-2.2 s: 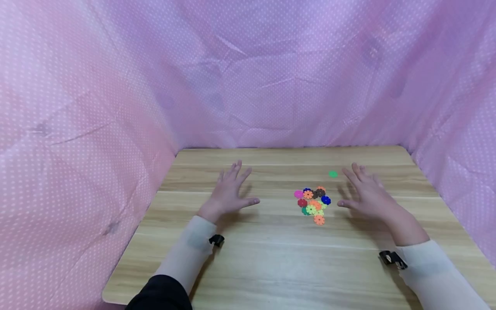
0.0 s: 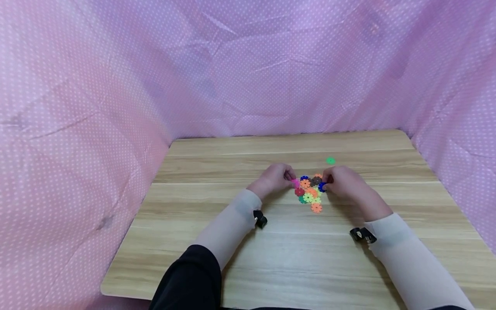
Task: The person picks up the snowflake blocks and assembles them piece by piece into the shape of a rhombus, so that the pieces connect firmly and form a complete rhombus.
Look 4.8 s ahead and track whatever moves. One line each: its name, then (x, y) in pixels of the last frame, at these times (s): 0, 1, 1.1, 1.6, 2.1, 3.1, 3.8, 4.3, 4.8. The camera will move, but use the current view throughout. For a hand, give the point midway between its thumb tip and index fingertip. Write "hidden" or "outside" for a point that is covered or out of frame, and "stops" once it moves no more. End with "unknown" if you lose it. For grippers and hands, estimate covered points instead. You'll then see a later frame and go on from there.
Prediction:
pink snowflake block: (295, 183) (294, 174) (294, 174) (295, 174) (294, 174) stops
blue snowflake block: (322, 187) (304, 172) (304, 172) (303, 172) (302, 173) (299, 174) stops
left hand: (295, 184) (293, 175) (293, 175) (294, 175) (294, 176) (292, 176) stops
right hand: (324, 187) (307, 172) (307, 172) (305, 172) (304, 173) (303, 175) (316, 177) stops

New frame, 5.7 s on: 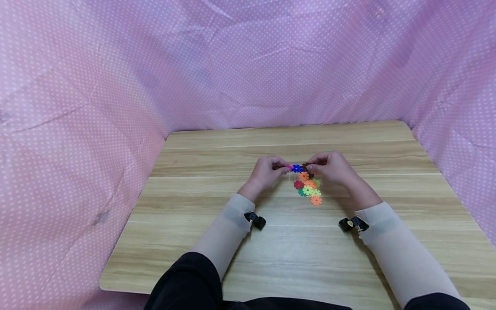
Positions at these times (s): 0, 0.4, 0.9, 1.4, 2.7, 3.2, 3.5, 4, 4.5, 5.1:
right hand: (308, 167) (308, 166) (306, 166) (303, 166) (318, 168) (318, 171) (317, 173) (315, 169) (314, 164) (312, 165)

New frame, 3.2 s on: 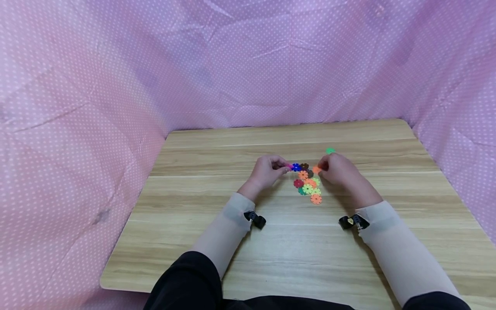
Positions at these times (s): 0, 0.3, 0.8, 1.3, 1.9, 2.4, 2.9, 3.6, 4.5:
pink snowflake block: (290, 167) (290, 167) (289, 166) (288, 166) (289, 166) (291, 166) (290, 168) (289, 179) (282, 188)
blue snowflake block: (296, 167) (296, 167) (295, 167) (294, 167) (294, 166) (296, 166) (296, 168) (295, 175) (287, 183)
dark brown snowflake block: (305, 166) (305, 166) (303, 166) (302, 166) (303, 165) (304, 164) (303, 166) (301, 170) (292, 177)
orange snowflake block: (316, 170) (317, 171) (314, 167) (311, 163) (310, 164) (311, 164) (309, 163) (305, 165) (299, 173)
right hand: (318, 170) (317, 172) (315, 168) (314, 163) (312, 164) (313, 164) (312, 163) (308, 164) (327, 155)

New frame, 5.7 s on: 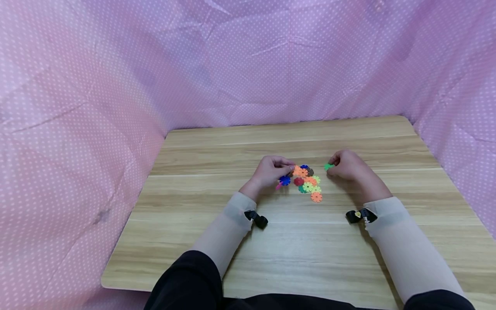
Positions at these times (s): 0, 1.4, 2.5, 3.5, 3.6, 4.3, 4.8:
bright green snowflake block: (329, 167) (302, 165) (299, 167) (297, 163) (297, 163) (298, 164) (300, 166)
grey-brown snowflake block: (311, 172) hidden hidden (312, 173) (312, 173) (314, 170) (311, 162)
right hand: (329, 168) (304, 167) (299, 168) (312, 172) (312, 172) (315, 169) (312, 162)

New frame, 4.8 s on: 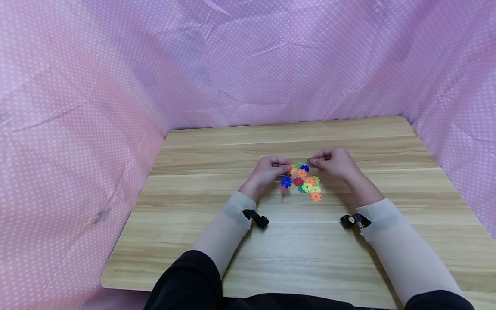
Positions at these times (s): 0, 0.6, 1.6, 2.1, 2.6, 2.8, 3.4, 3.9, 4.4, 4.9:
pink snowflake block: (284, 190) (283, 190) (280, 190) (281, 190) (281, 192) (281, 191) (281, 190) (281, 190) (282, 191) (287, 205)
blue snowflake block: (286, 183) (286, 182) (283, 181) (284, 183) (285, 183) (285, 182) (283, 182) (284, 181) (284, 182) (288, 196)
dark brown snowflake block: (289, 175) (289, 175) (286, 174) (287, 175) (288, 176) (288, 175) (286, 175) (287, 174) (287, 175) (288, 188)
orange snowflake block: (293, 170) (293, 171) (289, 169) (291, 170) (291, 170) (291, 171) (290, 170) (291, 170) (291, 171) (289, 182)
bright green snowflake block: (299, 165) (299, 167) (295, 163) (296, 165) (296, 166) (297, 165) (295, 164) (295, 165) (297, 166) (294, 175)
grey-brown snowflake block: (310, 162) (306, 164) (302, 162) (303, 164) (304, 164) (304, 164) (302, 163) (303, 164) (303, 166) (300, 171)
blue snowflake block: (305, 169) (305, 169) (305, 169) (315, 174) (317, 174) (318, 173) (314, 160) (311, 160) (312, 162) (305, 166)
right hand: (312, 162) (307, 164) (311, 166) (317, 175) (316, 173) (317, 175) (315, 160) (313, 161) (312, 163) (307, 167)

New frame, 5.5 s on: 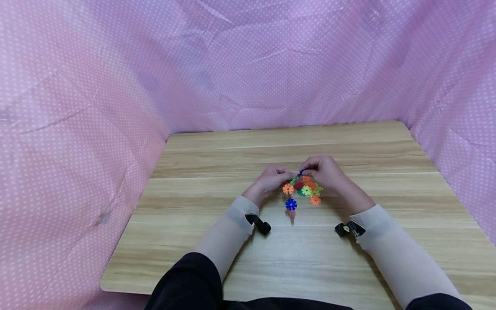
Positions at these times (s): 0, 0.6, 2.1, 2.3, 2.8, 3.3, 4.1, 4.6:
pink snowflake block: (292, 214) (292, 214) (290, 213) (289, 213) (288, 214) (284, 212) (291, 219) (291, 227)
blue snowflake block: (291, 204) (290, 204) (289, 203) (289, 203) (288, 204) (285, 203) (291, 208) (288, 218)
dark brown snowflake block: (290, 196) (289, 196) (288, 195) (288, 195) (287, 196) (285, 195) (289, 201) (286, 209)
orange snowflake block: (288, 189) (288, 188) (287, 188) (287, 187) (287, 188) (286, 187) (288, 193) (284, 202)
bright green snowflake block: (293, 182) (293, 181) (293, 181) (293, 180) (293, 182) (291, 181) (292, 185) (289, 193)
grey-brown snowflake block: (298, 177) (296, 176) (297, 176) (297, 176) (298, 177) (297, 177) (296, 179) (292, 187)
blue snowflake block: (301, 172) (300, 171) (301, 172) (302, 172) (302, 173) (302, 173) (300, 175) (296, 182)
orange snowflake block: (306, 179) (309, 176) (311, 168) (310, 166) (308, 167) (306, 169) (305, 170) (301, 176)
right hand: (302, 173) (309, 174) (312, 166) (312, 165) (309, 165) (308, 166) (307, 166) (301, 172)

